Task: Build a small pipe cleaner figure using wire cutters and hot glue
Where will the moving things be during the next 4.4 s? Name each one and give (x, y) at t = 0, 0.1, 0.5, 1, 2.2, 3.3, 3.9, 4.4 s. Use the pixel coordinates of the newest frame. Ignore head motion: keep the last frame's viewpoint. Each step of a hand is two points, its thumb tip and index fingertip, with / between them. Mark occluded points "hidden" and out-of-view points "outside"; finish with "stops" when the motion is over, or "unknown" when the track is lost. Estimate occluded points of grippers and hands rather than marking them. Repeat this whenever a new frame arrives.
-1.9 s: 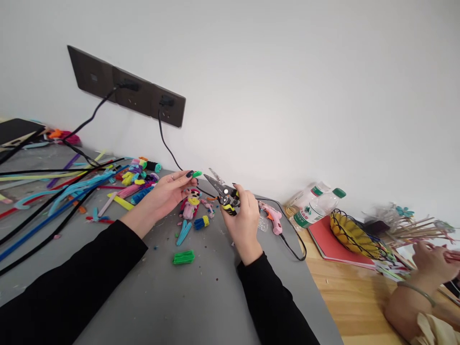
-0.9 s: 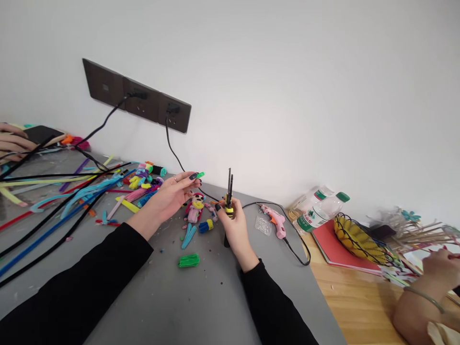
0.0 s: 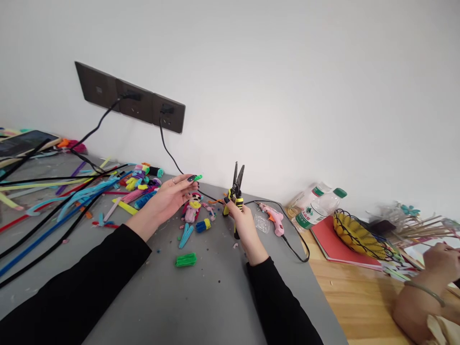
black and yellow wire cutters: (234, 196) (237, 197) (232, 197) (253, 199) (216, 195) stops
small green pipe cleaner piece: (198, 178) (197, 178) (197, 177) (199, 176) (186, 168) (187, 171) stops
left hand: (194, 180)/(191, 176) (194, 180)/(191, 176) (195, 179)/(191, 176) (195, 179)/(191, 175) (185, 170)/(179, 171) (187, 172)/(182, 172) stops
right hand: (224, 201)/(225, 208) (226, 205)/(225, 206) (219, 205)/(222, 204) (246, 190)/(237, 197) (216, 211)/(223, 195) (221, 206)/(228, 193) stops

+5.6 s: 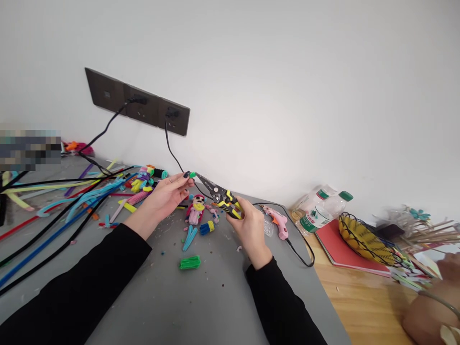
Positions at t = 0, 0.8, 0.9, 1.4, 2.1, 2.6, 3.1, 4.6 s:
black and yellow wire cutters: (222, 196) (222, 197) (221, 197) (221, 197) (224, 196) (229, 194) (228, 194) (209, 210)
right hand: (230, 212)/(230, 199) (230, 214)/(230, 198) (230, 214)/(231, 198) (231, 213)/(232, 197) (232, 211)/(233, 198) (233, 211)/(239, 193) (230, 211)/(236, 194) (221, 223)/(221, 198)

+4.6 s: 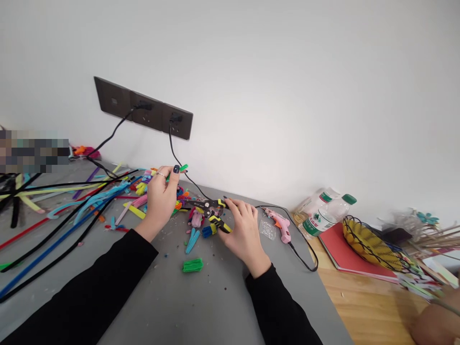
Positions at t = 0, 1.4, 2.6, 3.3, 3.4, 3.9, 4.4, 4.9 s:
small green pipe cleaner piece: hidden (217, 205) (214, 195) (211, 194) (211, 193) (215, 202) (214, 202) (212, 196)
pink hot glue gun: (282, 224) (282, 224) hidden (278, 217) (278, 216) (267, 197) (248, 196) (258, 210)
right hand: (222, 226)/(223, 201) (222, 213)/(219, 205) (274, 202)/(276, 193) (278, 222)/(287, 223) (279, 220)/(289, 220) (263, 204)/(273, 202) (244, 206)/(254, 200) (258, 218)/(263, 217)

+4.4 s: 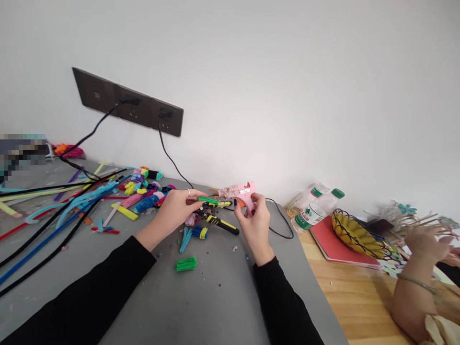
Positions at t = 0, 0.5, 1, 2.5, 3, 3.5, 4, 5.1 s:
small green pipe cleaner piece: (208, 200) (205, 194) (215, 210) (216, 213) (217, 212) (218, 210) (224, 213) (218, 220)
pink hot glue gun: (242, 194) (252, 207) (255, 215) stops
left hand: (203, 202)/(207, 201) (200, 197)/(204, 196) (213, 210)/(218, 209) (213, 207)/(216, 210) (212, 209)/(219, 211) (212, 211)/(221, 209) (219, 220)/(230, 210) (221, 212)/(219, 214)
right hand: (239, 203)/(248, 197) (253, 214)/(257, 214) (222, 210)/(216, 209) (220, 215)/(211, 216) (222, 214)/(211, 214) (224, 212)/(215, 211) (227, 209)/(221, 212) (219, 215)/(216, 217)

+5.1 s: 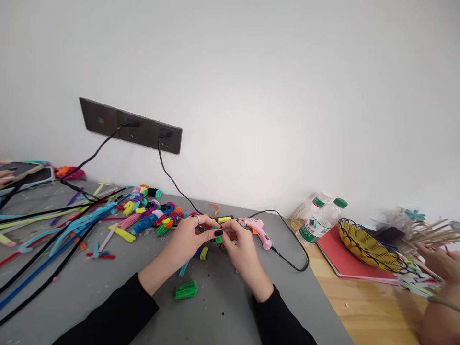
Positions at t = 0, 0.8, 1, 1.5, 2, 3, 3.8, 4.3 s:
small green pipe cleaner piece: (218, 238) (218, 235) (221, 227) (216, 217) (214, 215) (207, 206) (226, 236) (224, 237)
pink hot glue gun: (257, 229) (257, 229) (257, 229) (251, 222) (256, 221) (266, 213) (246, 218) (241, 221)
left hand: (222, 229)/(219, 231) (221, 227)/(218, 229) (219, 226)/(222, 223) (216, 220)/(211, 219) (216, 221)/(208, 215) (210, 212)/(201, 207) (229, 232)/(225, 237) (227, 230)/(223, 238)
right hand: (219, 232)/(216, 234) (216, 229)/(216, 230) (221, 224)/(221, 227) (249, 219)/(252, 217) (258, 227)/(263, 226) (265, 217)/(268, 225) (229, 231)/(230, 224) (224, 233)/(230, 228)

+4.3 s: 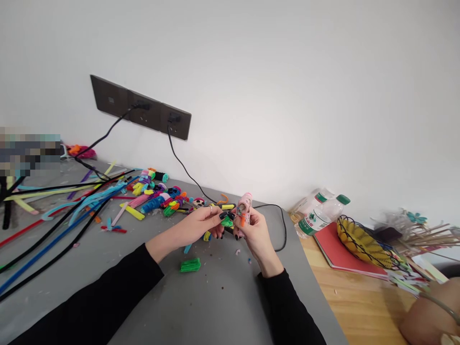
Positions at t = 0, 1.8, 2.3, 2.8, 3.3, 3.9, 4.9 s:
small green pipe cleaner piece: (227, 221) (218, 199) (240, 235) (244, 247) (237, 235) (217, 201) (218, 202)
pink hot glue gun: (244, 208) (280, 194) (266, 200) (253, 203) (258, 199) (261, 197) (251, 203)
left hand: (231, 215)/(226, 223) (220, 200)/(212, 198) (235, 235)/(234, 234) (240, 247)/(238, 244) (236, 237)/(229, 234) (219, 204)/(212, 197) (218, 206)/(210, 199)
right hand: (228, 217)/(233, 214) (267, 197)/(264, 212) (257, 203)/(244, 202) (249, 208)/(229, 207) (248, 207)/(241, 211) (252, 210)/(262, 214) (246, 216)/(248, 210)

